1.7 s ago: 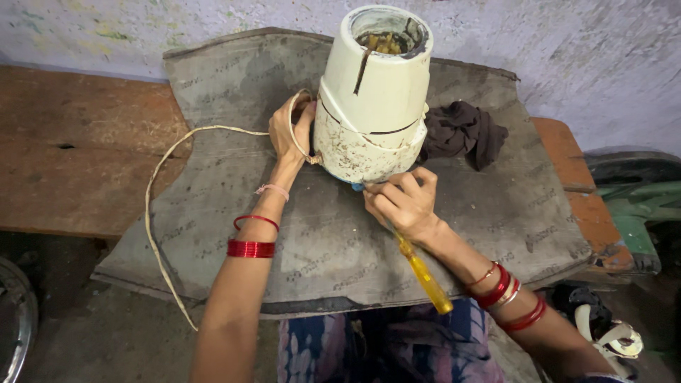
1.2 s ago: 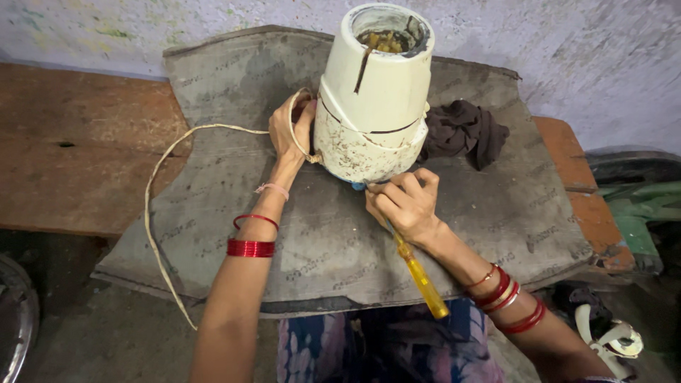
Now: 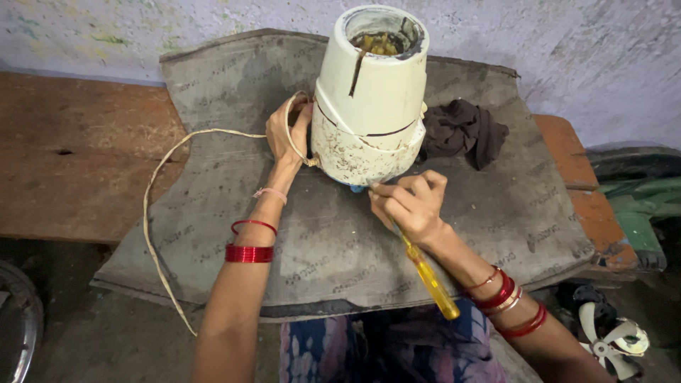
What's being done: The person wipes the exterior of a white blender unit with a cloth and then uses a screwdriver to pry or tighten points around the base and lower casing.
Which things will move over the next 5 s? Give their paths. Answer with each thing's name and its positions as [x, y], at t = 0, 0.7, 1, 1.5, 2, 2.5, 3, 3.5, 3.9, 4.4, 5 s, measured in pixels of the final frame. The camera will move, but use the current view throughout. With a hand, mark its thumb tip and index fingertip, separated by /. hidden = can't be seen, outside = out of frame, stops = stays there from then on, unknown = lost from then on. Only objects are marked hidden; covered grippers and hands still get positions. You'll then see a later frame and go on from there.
yellow-handled screwdriver: [414, 255] [410, 245] [409, 242] [400, 251] [400, 251] [404, 250] [402, 251] [402, 252] [402, 253] [398, 256] [393, 252]
left hand: [309, 105]/[303, 96] [309, 104]/[304, 98] [309, 104]/[304, 97] [307, 104]/[303, 98] [273, 102]/[270, 103] [304, 148]/[305, 164] [297, 157]/[302, 165] [301, 167]/[302, 165] [304, 163]/[305, 168] [274, 144]/[276, 171] [303, 155]/[290, 148]
right hand: [373, 190]/[382, 200] [371, 180]/[382, 191] [366, 180]/[380, 190] [360, 179]/[371, 191] [358, 183]/[366, 194] [363, 188]/[371, 198] [363, 186]/[370, 196] [363, 186]/[372, 196] [363, 187]/[371, 195] [361, 188]/[369, 196] [353, 181]/[364, 194]

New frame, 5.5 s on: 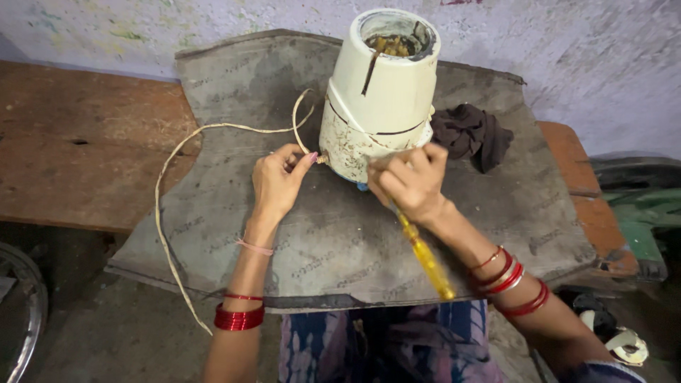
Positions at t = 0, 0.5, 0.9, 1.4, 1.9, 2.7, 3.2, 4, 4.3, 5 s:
yellow-handled screwdriver: [412, 234] [408, 241] [401, 247] [408, 231] [397, 235] [412, 233] [419, 233] [447, 212] [458, 185] [453, 187]
left hand: [314, 154]/[306, 157] [316, 155]/[306, 158] [315, 154]/[305, 159] [314, 155]/[304, 161] [313, 155]/[303, 160] [312, 154]/[302, 154] [357, 165]/[348, 169] [357, 180]/[358, 162] [369, 184]/[368, 176] [358, 181]/[361, 179]
right hand: [371, 168]/[381, 183] [364, 174]/[376, 190] [361, 181]/[369, 189] [365, 168]/[380, 183] [357, 170]/[369, 181] [368, 189]/[367, 188] [378, 188]/[375, 186] [381, 182]/[393, 182] [382, 185]/[393, 180] [392, 190]/[388, 177]

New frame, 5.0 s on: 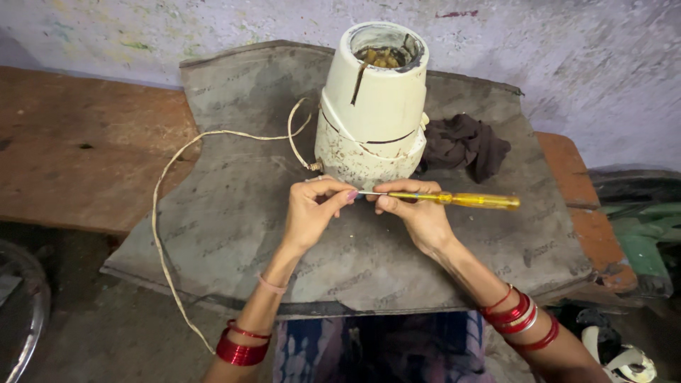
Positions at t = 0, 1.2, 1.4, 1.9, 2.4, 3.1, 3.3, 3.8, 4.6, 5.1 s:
yellow-handled screwdriver: [442, 198] [437, 177] [408, 194] [423, 201] [428, 212] [418, 207] [396, 209] [416, 205] [399, 219] [392, 233]
left hand: [349, 190]/[352, 189] [310, 135]/[311, 131] [310, 137]/[312, 132] [310, 137]/[311, 133] [310, 137]/[311, 133] [311, 137]/[312, 133] stops
right hand: [382, 200]/[379, 187] [374, 171]/[371, 165] [369, 182]/[365, 178] [374, 183]/[372, 180] [373, 179]/[373, 179] [364, 175]/[363, 179] [363, 181]/[359, 181] [362, 175]/[362, 176] [359, 187]/[362, 186] [361, 188]/[363, 192]

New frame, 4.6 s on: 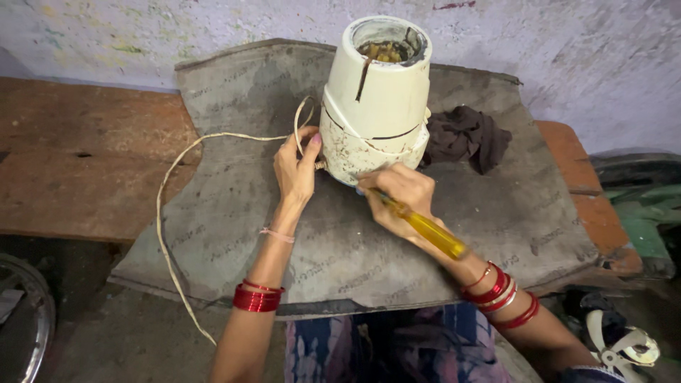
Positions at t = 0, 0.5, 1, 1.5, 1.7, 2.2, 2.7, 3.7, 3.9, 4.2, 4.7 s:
yellow-handled screwdriver: [405, 213] [400, 228] [414, 221] [430, 226] [426, 231] [465, 218] [449, 215] [445, 218] [433, 211] [447, 216] [449, 217]
right hand: [364, 182]/[367, 181] [366, 183]/[368, 187] [368, 178]/[370, 183] [387, 174]/[390, 178] [381, 175]/[387, 179] [410, 172]/[418, 172] [398, 172]/[404, 169] [400, 182]/[404, 172] [387, 169]/[394, 165] [401, 181]/[406, 173] [402, 183]/[406, 173]

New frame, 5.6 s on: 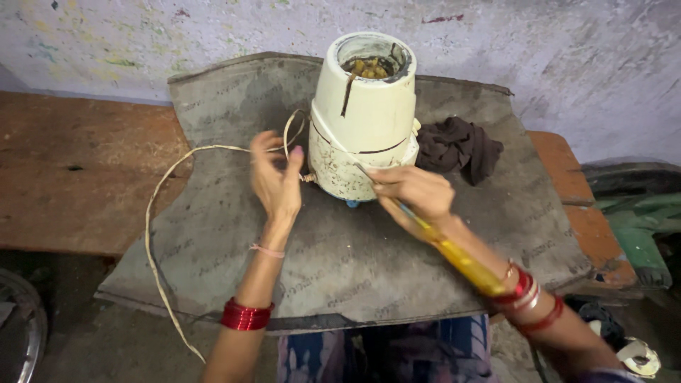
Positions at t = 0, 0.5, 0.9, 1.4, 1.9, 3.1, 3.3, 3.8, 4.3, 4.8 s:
yellow-handled screwdriver: [432, 234] [456, 200] [440, 214] [469, 213] [464, 222] [457, 229] [448, 235] [440, 241] [445, 238] [449, 238]
left hand: [298, 150]/[279, 137] [374, 197]/[377, 194] [369, 191]/[376, 188] [274, 117]/[277, 121] [312, 132]/[309, 123] stops
right hand: [373, 188]/[380, 188] [394, 200]/[398, 194] [394, 201]/[395, 193] [409, 176]/[417, 175] [409, 179]/[418, 182] [412, 178]/[415, 183] [407, 178]/[412, 182] [406, 176]/[410, 179] [403, 181]/[407, 185] [406, 184]/[410, 191]

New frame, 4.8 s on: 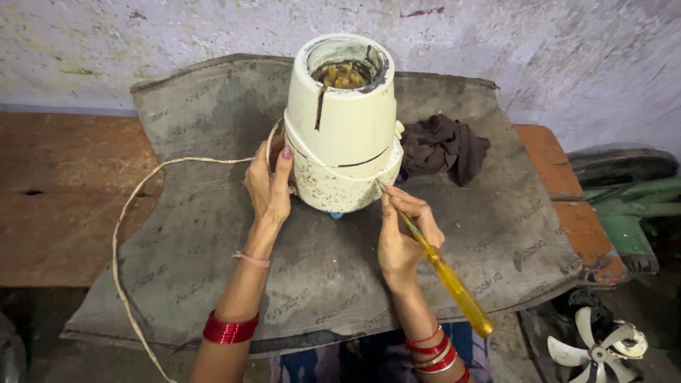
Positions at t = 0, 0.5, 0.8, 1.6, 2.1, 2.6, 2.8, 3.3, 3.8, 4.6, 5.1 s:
yellow-handled screwdriver: [433, 254] [420, 264] [420, 265] [430, 254] [431, 252] [434, 240] [438, 216] [431, 250] [472, 183] [482, 206] hidden
left hand: [287, 149]/[282, 137] [288, 149]/[283, 136] [287, 150]/[283, 137] [284, 149]/[281, 137] [285, 149]/[282, 139] [289, 151]/[282, 139] [291, 152]/[273, 130] [291, 153]/[277, 132] [289, 150]/[277, 132] [287, 146]/[270, 128] [284, 151]/[249, 123]
right hand: [386, 199]/[391, 206] [379, 201]/[383, 206] [376, 202]/[380, 208] [382, 201]/[386, 207] [381, 198]/[388, 204] [379, 197]/[385, 200] [377, 196]/[382, 197] [386, 200]/[389, 201] [418, 190]/[431, 181] [430, 147]/[436, 133] [457, 117]/[450, 99]

